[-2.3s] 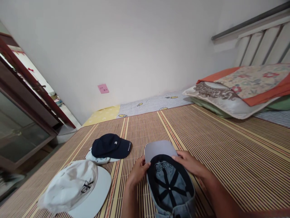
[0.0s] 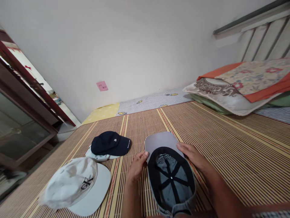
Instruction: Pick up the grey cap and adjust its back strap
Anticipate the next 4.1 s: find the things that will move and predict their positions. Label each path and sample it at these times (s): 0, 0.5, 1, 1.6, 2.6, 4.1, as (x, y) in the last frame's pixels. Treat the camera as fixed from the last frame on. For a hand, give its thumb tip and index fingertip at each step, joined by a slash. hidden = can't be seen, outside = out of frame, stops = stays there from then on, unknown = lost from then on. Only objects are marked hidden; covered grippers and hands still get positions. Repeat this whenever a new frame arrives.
left hand: (149, 151)/(150, 159) (154, 156)/(154, 155) (154, 157)/(154, 153) (153, 156)/(152, 152) (153, 155)/(153, 153) (153, 157)/(155, 156)
right hand: (176, 145)/(173, 150) (175, 146)/(171, 147) (173, 151)/(170, 149) (174, 146)/(170, 150) (174, 150)/(175, 155) (179, 143)/(177, 148)

